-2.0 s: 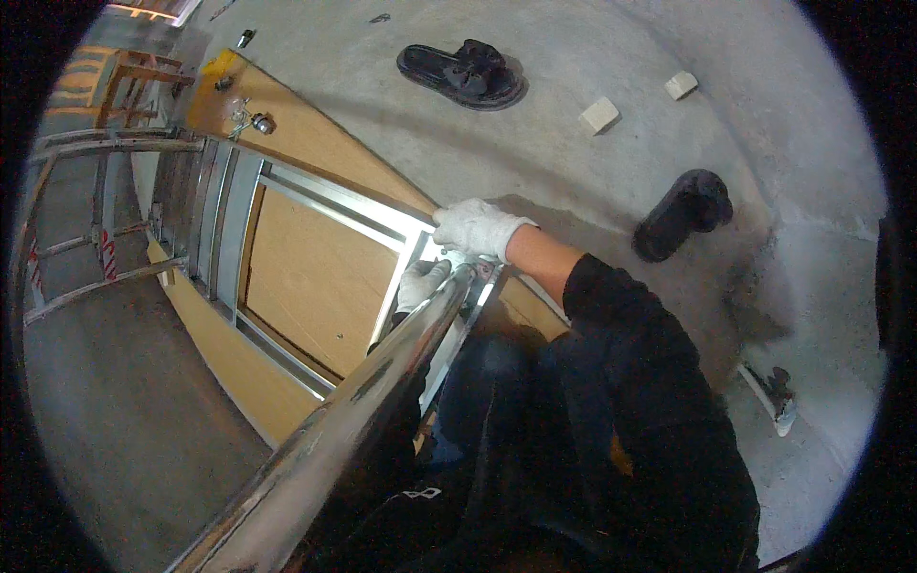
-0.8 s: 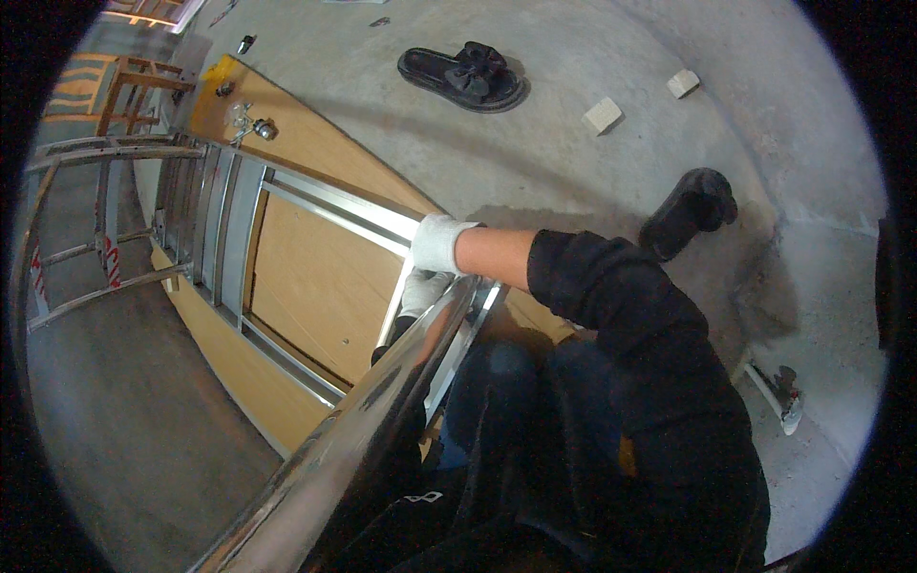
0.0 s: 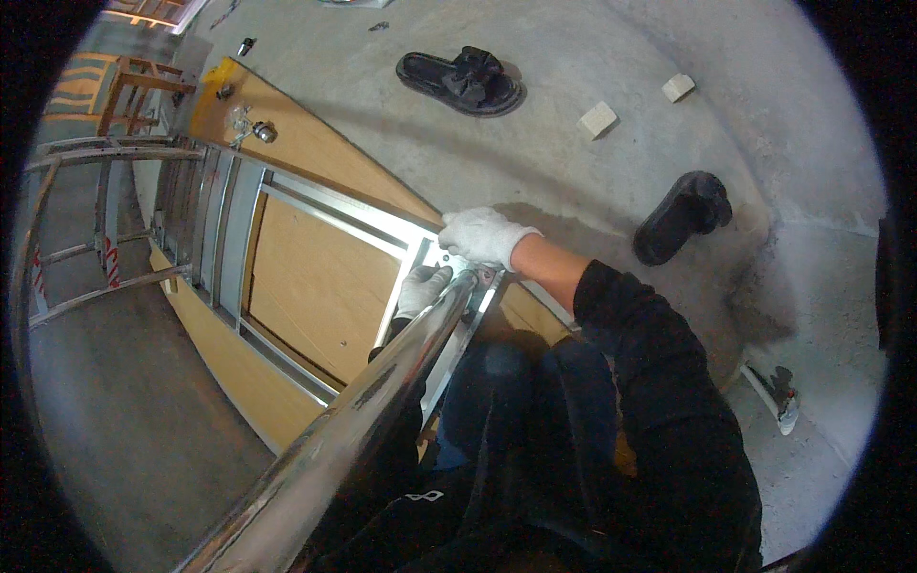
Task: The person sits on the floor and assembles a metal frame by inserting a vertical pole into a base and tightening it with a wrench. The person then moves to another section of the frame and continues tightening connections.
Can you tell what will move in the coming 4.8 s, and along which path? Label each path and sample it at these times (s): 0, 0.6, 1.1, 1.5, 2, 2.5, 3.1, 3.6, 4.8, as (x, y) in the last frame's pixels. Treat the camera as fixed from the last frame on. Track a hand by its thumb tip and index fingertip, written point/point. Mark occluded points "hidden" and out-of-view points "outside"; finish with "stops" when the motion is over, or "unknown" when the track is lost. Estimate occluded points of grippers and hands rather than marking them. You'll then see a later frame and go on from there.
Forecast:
small metal wrench: (437, 238) (437, 246) (436, 252) (436, 257) (433, 237) (428, 238) hidden hidden (441, 237)
right hand: (453, 248)/(449, 246) (444, 256)/(440, 254) (431, 254)/(428, 252) (443, 261)/(443, 256) (448, 247)/(442, 241) (449, 253)/(443, 256) (445, 261)/(445, 259) (440, 269)/(444, 263) (452, 239)/(453, 230)

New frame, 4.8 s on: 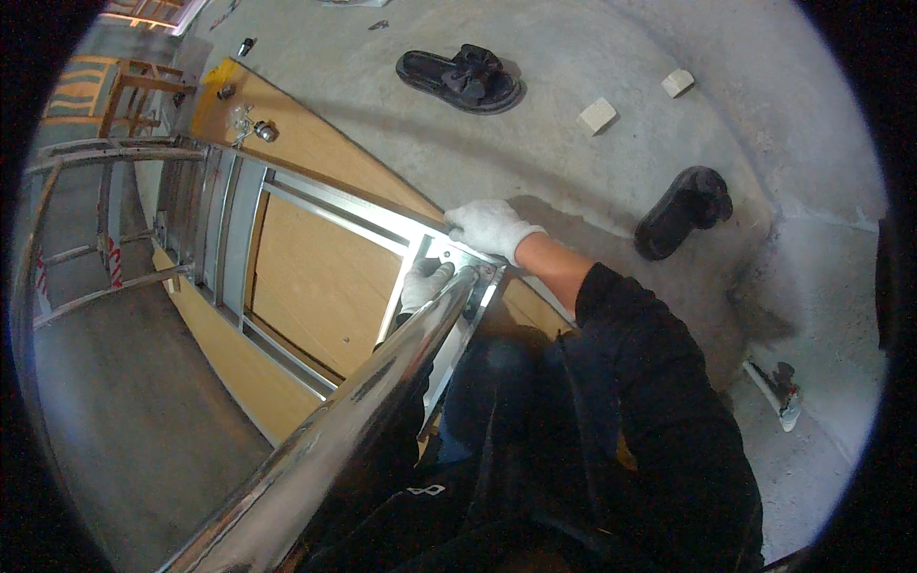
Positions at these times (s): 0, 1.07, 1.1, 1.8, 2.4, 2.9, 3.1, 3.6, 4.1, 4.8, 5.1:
small metal wrench: (443, 233) (438, 242) (440, 241) (440, 235) (436, 235) (436, 236) (435, 236) (434, 234) (432, 233) (426, 230) (424, 229)
left hand: (447, 266)/(443, 267) (445, 261)/(445, 263) (446, 261)/(445, 263) (435, 241)/(417, 229) (435, 244)/(419, 221) (436, 248)/(420, 220) (438, 246)/(421, 220) (433, 243)/(422, 221) stops
right hand: (454, 235)/(455, 227) (454, 250)/(454, 249) (454, 249)/(454, 248) (458, 245)/(461, 245) (452, 251)/(456, 247) (455, 252)/(456, 249) (454, 252)/(454, 250) (456, 256)/(454, 252) (448, 262)/(448, 259) (447, 252)/(444, 249) (448, 249)/(445, 249)

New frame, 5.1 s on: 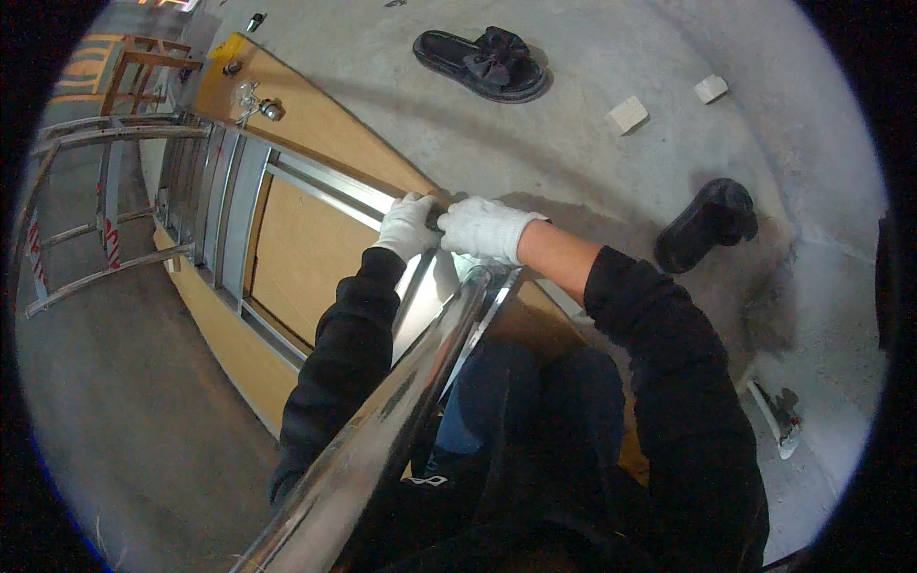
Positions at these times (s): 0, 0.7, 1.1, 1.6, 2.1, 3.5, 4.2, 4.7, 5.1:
small metal wrench: (436, 222) hidden hidden (462, 232) (452, 234) hidden hidden hidden hidden
left hand: (439, 238)/(434, 209) (461, 263)/(454, 254) (466, 255)/(451, 249) (454, 251)/(447, 255) (459, 256)/(449, 255) stops
right hand: (460, 245)/(457, 245) (451, 252)/(453, 246) (465, 258)/(467, 253) (471, 242)/(469, 236) (473, 245)/(467, 242) (476, 253)/(477, 250) (476, 248)/(473, 244) (475, 248)/(477, 248) (467, 249)/(467, 245)

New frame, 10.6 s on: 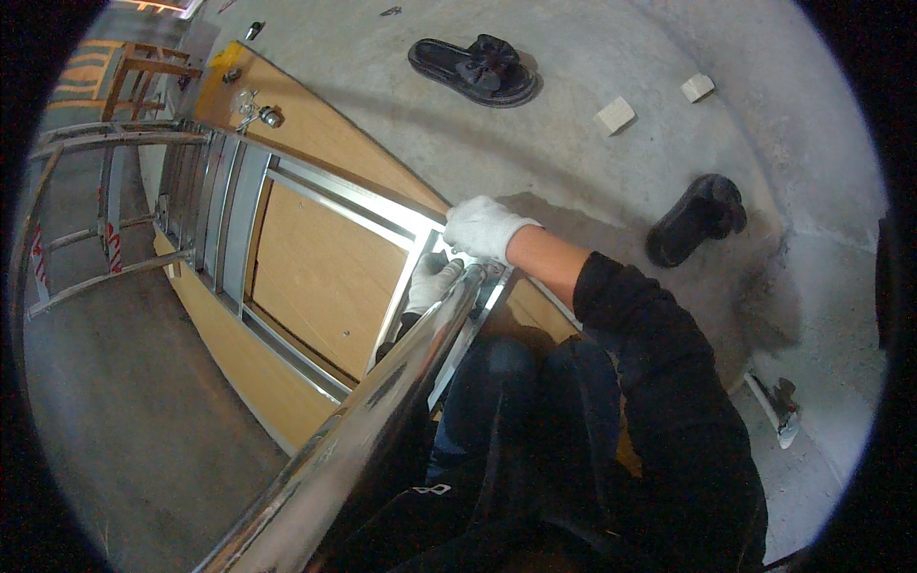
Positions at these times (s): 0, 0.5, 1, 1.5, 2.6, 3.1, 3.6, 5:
right hand: (462, 242)/(460, 237) (457, 246)/(457, 238) (457, 245)/(458, 240) (458, 262)/(462, 256) (460, 244)/(461, 244) (455, 254)/(454, 248) (457, 254)/(458, 253) (455, 250)/(458, 240)

